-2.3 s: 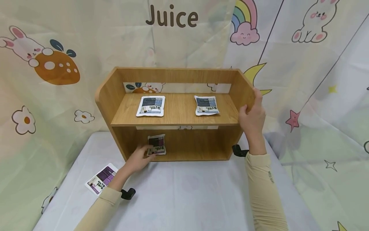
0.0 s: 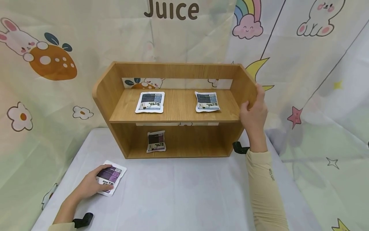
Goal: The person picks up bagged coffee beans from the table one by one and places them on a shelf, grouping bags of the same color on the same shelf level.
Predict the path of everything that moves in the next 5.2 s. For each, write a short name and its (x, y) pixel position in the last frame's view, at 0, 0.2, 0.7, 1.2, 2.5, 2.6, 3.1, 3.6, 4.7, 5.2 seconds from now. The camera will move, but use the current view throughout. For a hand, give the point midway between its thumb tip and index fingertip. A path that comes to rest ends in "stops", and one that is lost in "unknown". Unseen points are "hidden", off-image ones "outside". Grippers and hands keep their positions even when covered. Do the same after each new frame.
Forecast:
purple and white coffee bag: (110, 178) (115, 179) (140, 175) (159, 167) (191, 146) (192, 145) (194, 142) (197, 141) (200, 142) (200, 142)
left hand: (112, 178) (118, 177) (143, 174) (163, 166) (195, 144) (195, 143) (197, 140) (200, 139) (203, 140) (202, 141)

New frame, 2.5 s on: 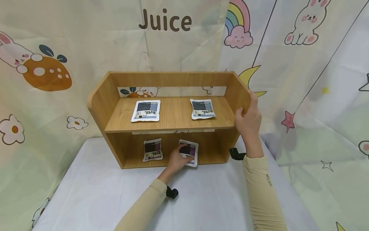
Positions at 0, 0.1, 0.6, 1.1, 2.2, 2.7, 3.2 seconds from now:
purple and white coffee bag: (188, 153) (188, 152) (191, 148) (193, 147) (196, 148) stops
left hand: (192, 151) (192, 150) (194, 146) (196, 145) (200, 146) (199, 147) (193, 143)

